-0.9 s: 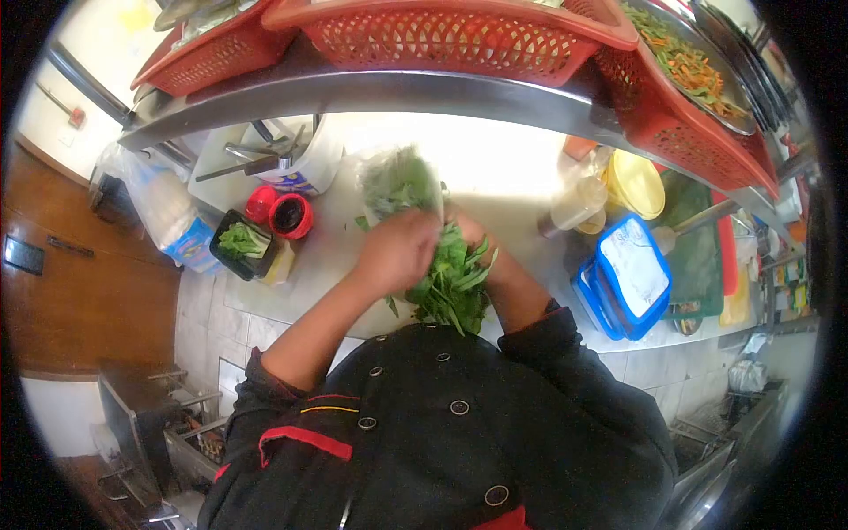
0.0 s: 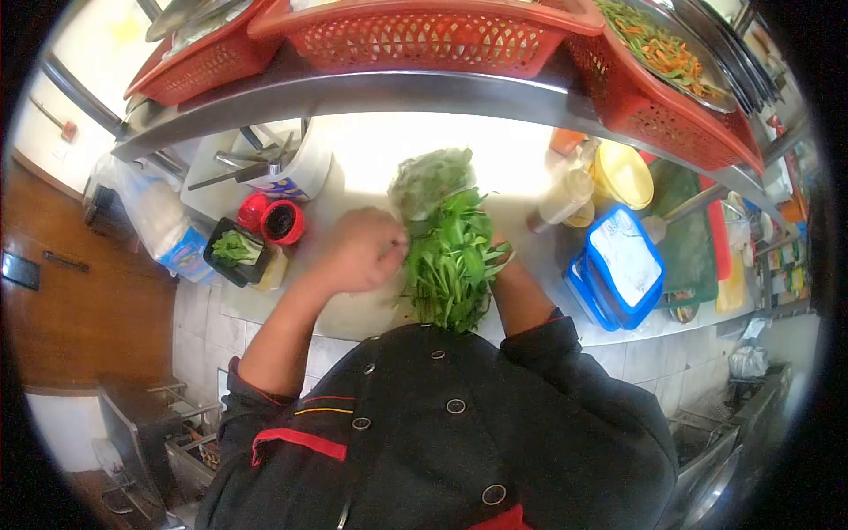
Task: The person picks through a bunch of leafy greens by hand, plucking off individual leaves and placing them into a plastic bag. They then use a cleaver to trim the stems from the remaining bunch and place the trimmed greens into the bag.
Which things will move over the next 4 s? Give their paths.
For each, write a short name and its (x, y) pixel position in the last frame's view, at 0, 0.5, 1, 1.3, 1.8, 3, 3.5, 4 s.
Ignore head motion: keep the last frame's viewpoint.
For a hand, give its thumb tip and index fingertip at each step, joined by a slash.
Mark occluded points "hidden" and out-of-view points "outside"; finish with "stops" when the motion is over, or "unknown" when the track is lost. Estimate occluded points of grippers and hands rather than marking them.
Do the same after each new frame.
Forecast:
bunch of leafy greens: (450, 258) (441, 268) (439, 267) (433, 284) (469, 278) (450, 273) (425, 241) (414, 273)
clear plastic bag with leaves: (431, 179) (434, 169) (428, 173) (409, 187) (458, 203) (427, 217) (393, 205) (385, 186)
left hand: (399, 246)/(394, 244) (433, 207)/(419, 200) (417, 202)/(409, 204) (473, 239)/(471, 233) (457, 271)/(458, 264) (436, 267)/(428, 267) (459, 266)/(454, 263) (430, 204)/(422, 202)
right hand: (456, 200)/(436, 197) (431, 208)/(417, 194) (433, 203)/(417, 191) (438, 203)/(422, 188) (485, 203)/(454, 189) (430, 285)/(440, 260) (439, 251)/(429, 249) (418, 242)/(424, 232)

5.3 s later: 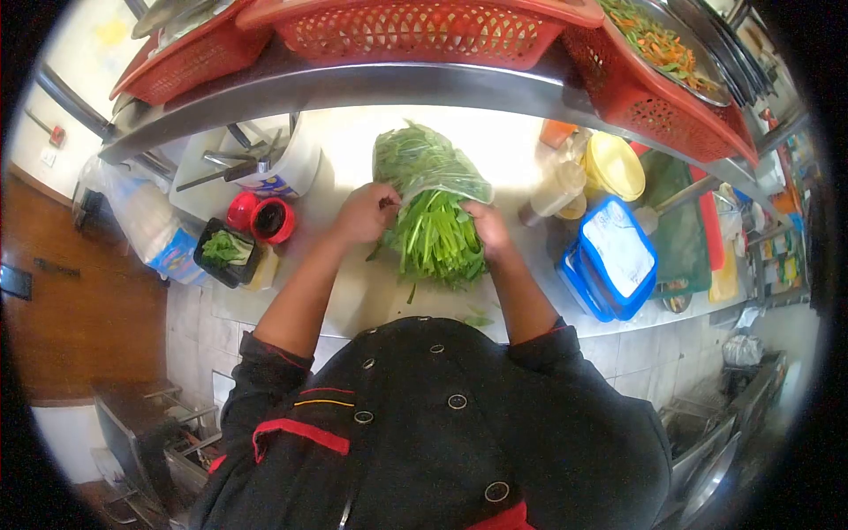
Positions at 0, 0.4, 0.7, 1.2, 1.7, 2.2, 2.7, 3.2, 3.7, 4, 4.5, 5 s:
bunch of leafy greens: (435, 225) (442, 229) (441, 222) (445, 223) (447, 224) (437, 229) (433, 237) (428, 178) (427, 215) (433, 199) (423, 203) (414, 187)
clear plastic bag with leaves: (421, 159) (414, 166) (414, 161) (407, 164) (410, 171) (427, 163) (387, 153) (365, 191) (367, 217) (367, 208) (387, 237) (422, 262)
left hand: (398, 204)/(395, 203) (416, 215)/(417, 213) (399, 219)/(398, 210) (401, 221)/(400, 216) (400, 229)/(397, 226) (409, 187)/(405, 176) (450, 180)/(445, 182) (368, 96)/(378, 97) (386, 115)/(382, 123) (376, 105)/(373, 116) (413, 149)/(405, 146) (416, 257)/(419, 246)
right hand: (460, 201)/(451, 193) (462, 201)/(447, 198) (476, 195)/(455, 193) (475, 197)/(452, 196) (477, 195)/(456, 194) (455, 202)/(448, 193) (429, 179)/(420, 172) (473, 87)/(452, 84) (479, 186)/(458, 185) (465, 235)/(461, 220) (419, 193)/(435, 146) (414, 179)/(444, 156)

